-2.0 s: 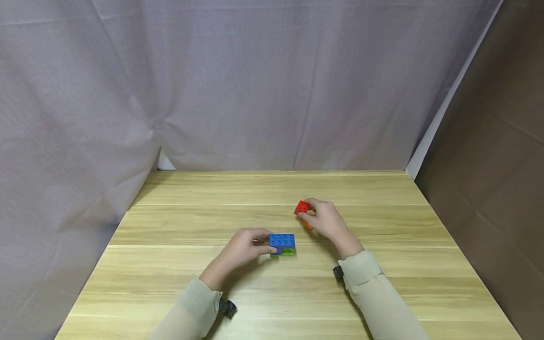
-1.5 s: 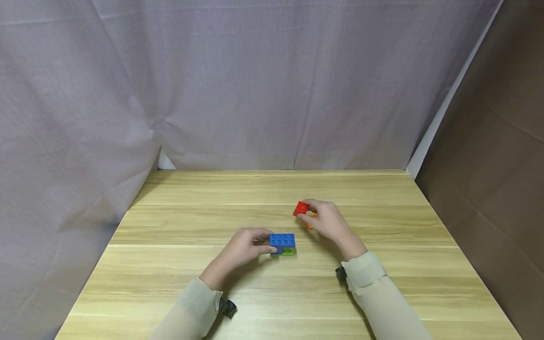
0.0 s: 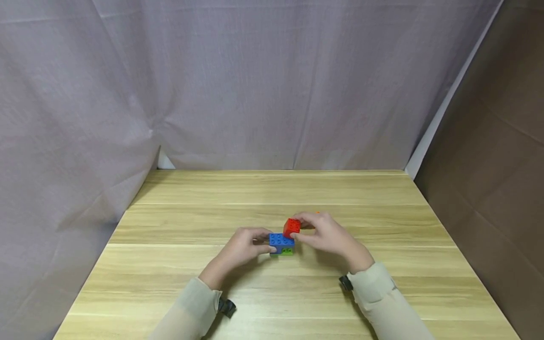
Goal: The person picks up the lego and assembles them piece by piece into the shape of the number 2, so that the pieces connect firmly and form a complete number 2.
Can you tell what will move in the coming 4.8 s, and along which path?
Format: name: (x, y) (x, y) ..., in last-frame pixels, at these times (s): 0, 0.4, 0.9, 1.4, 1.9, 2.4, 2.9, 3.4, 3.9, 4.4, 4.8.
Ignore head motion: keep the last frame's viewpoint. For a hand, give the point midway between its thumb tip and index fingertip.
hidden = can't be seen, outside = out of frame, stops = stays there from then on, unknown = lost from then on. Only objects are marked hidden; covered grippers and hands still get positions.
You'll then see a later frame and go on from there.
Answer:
right hand: (300, 229) (299, 234) (297, 235) (295, 236) stops

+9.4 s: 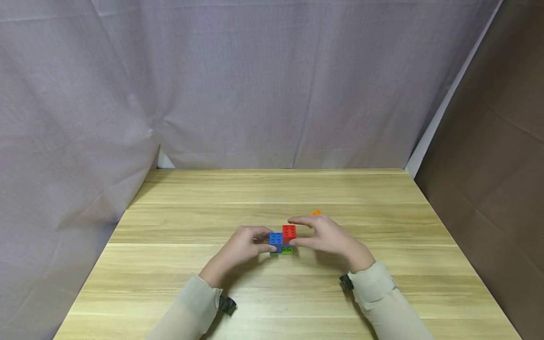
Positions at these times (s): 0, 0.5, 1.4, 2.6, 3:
right hand: (298, 232) (315, 220) stops

